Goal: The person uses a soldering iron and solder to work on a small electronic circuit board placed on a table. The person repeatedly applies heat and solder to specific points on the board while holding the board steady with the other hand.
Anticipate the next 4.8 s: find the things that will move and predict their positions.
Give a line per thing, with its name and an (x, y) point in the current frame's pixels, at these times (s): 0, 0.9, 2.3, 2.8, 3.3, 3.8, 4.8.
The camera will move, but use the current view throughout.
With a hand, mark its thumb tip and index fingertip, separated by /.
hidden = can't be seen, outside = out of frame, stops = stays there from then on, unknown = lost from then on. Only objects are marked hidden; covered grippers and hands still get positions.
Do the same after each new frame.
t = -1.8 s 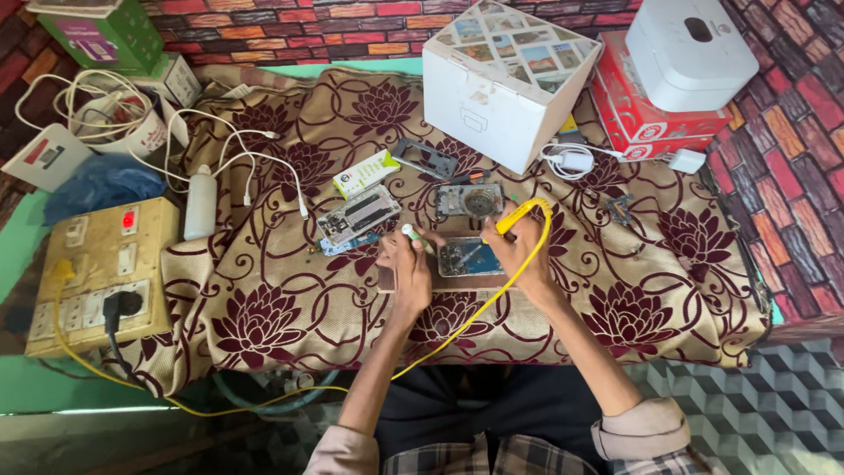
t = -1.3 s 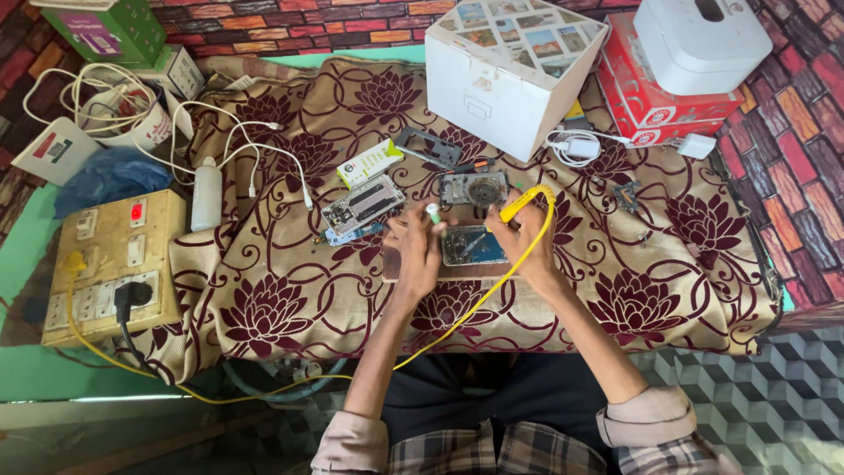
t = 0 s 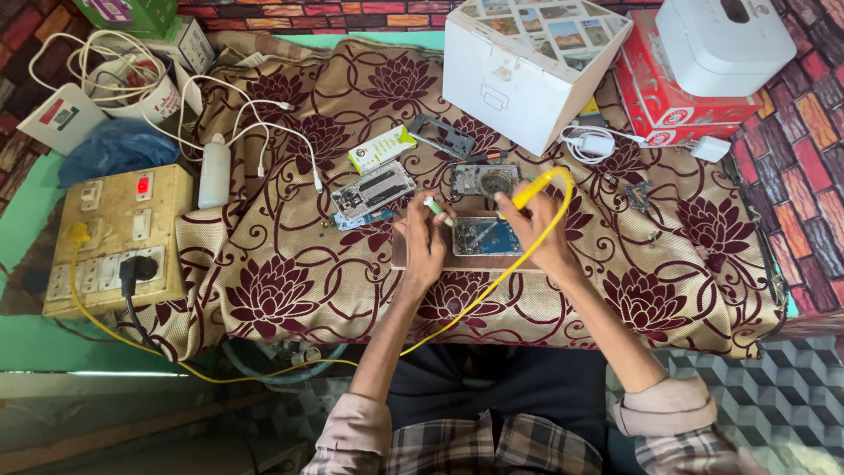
yellow soldering iron: (522, 199) (540, 217) (558, 243) (538, 244) stops
small green screwdriver: (435, 208) (440, 213) (425, 224) stops
left hand: (436, 218)/(434, 191) (432, 232)/(439, 197) (426, 227)/(417, 211) (431, 233)/(422, 215) (430, 234)/(420, 214) stops
right hand: (497, 198)/(515, 213) (523, 210)/(526, 231) (569, 231)/(555, 243) (547, 239)/(546, 242) stops

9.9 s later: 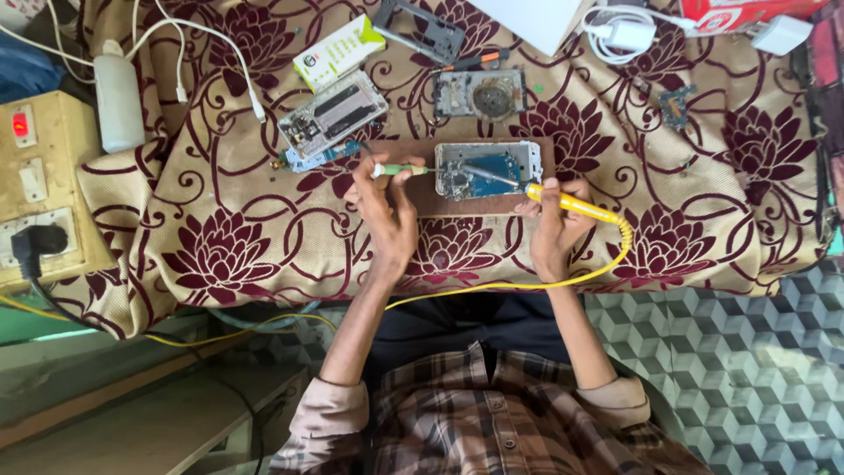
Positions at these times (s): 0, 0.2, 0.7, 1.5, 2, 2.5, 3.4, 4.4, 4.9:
yellow soldering iron: (537, 193) (542, 195) (540, 194) (536, 189) (534, 189) (543, 191) (542, 196) (586, 194) (589, 191)
small green screwdriver: (398, 169) (398, 169) (399, 170) (389, 170) (388, 167) (381, 173) (369, 170) (432, 191) (444, 181)
left hand: (395, 175)/(386, 156) (395, 178)/(388, 158) (393, 180)/(387, 157) (393, 169)/(379, 157) (386, 172)/(376, 154) (383, 174)/(370, 167) (368, 174)/(359, 162) (453, 194)/(432, 174) (444, 215)/(449, 172)
right hand: (548, 183)/(550, 195) (555, 186)/(552, 195) (550, 185)/(550, 195) (546, 180)/(547, 192) (543, 182)/(542, 195) (554, 187)/(551, 196) (556, 188)/(552, 199) (607, 192)/(586, 193) (616, 187)/(584, 205)

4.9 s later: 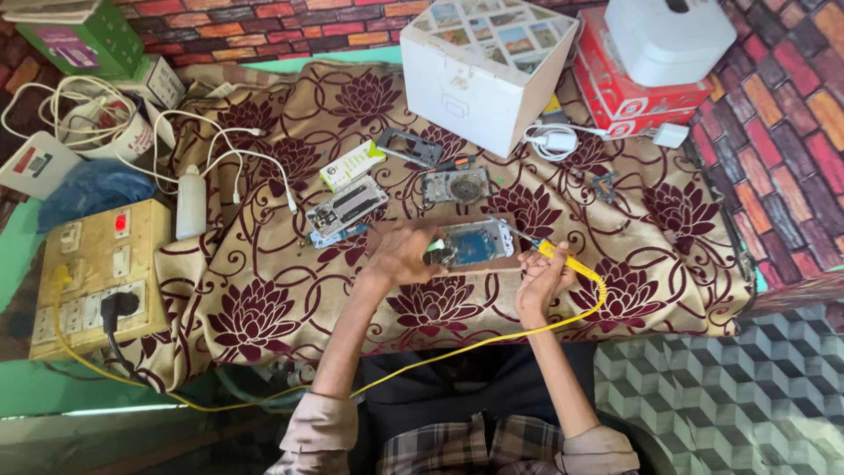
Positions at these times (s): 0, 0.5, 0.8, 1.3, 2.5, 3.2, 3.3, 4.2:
yellow soldering iron: (549, 249) (551, 251) (551, 256) (550, 253) (511, 200) (500, 198) stops
small green screwdriver: (435, 247) (433, 236) (442, 239) (403, 219) (395, 240) stops
left hand: (437, 272)/(439, 241) (444, 273)/(438, 235) (447, 278)/(424, 256) (399, 204)/(406, 199) (401, 239)/(393, 217) stops
right hand: (567, 243)/(548, 262) (565, 248)/(552, 256) (568, 248)/(549, 268) (566, 247)/(552, 262) (516, 199)/(512, 201) (504, 194)/(500, 201) (500, 196)/(496, 204) (507, 194)/(503, 202)

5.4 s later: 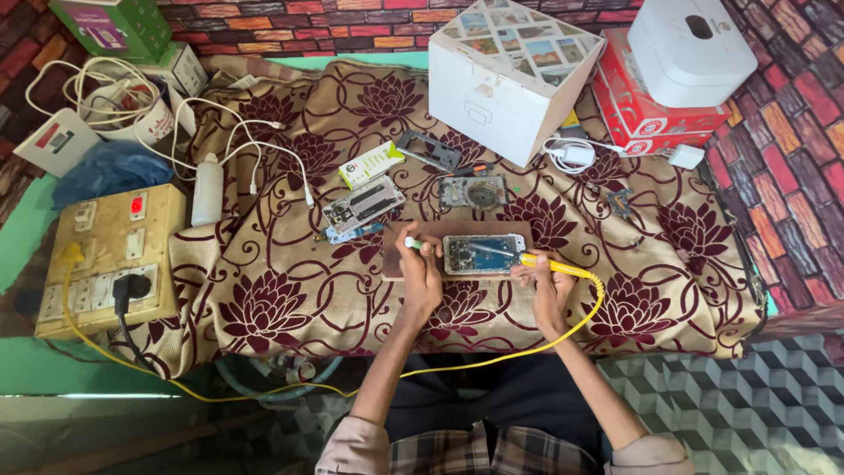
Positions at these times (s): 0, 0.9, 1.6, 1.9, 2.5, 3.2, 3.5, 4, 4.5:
yellow soldering iron: (530, 260) (508, 214) (507, 207) (534, 216) (531, 247) (531, 258) (527, 256) (510, 217) (519, 261)
right hand: (542, 257)/(528, 254) (501, 208)/(512, 225) (502, 207)/(512, 220) (517, 211)/(523, 235) (539, 236)/(528, 249) (543, 250)/(530, 261) (539, 245)/(527, 256) (507, 205)/(508, 222) (527, 254)/(521, 265)

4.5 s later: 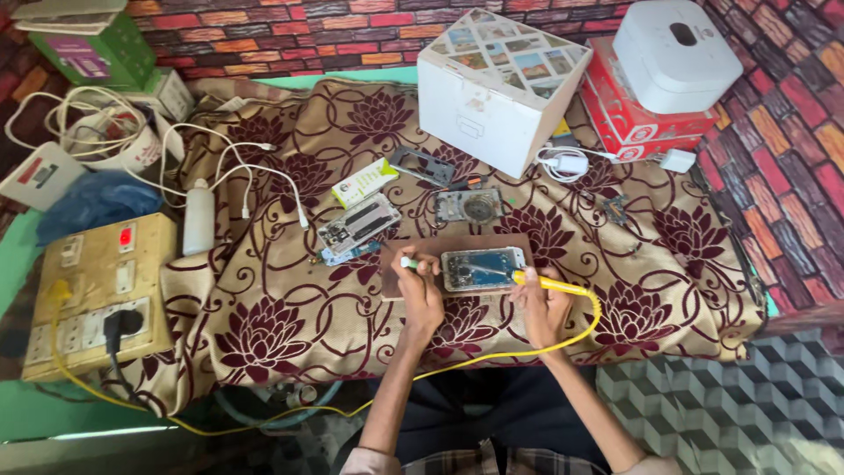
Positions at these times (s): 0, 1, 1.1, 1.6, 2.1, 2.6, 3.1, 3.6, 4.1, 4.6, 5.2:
yellow soldering iron: (521, 277) (526, 281) (526, 278) (531, 272) (536, 287) (555, 286) (551, 284) (551, 289) (539, 285) (537, 287) (528, 291)
right hand: (529, 270)/(524, 281) (534, 271)/(529, 284) (535, 271)/(526, 280) (544, 265)/(528, 269) (547, 281)/(538, 277) (578, 289)/(559, 280) (564, 285)/(556, 280) (566, 283)/(556, 279) (549, 286)/(544, 282) (547, 288)/(542, 283) (538, 290)/(533, 288)

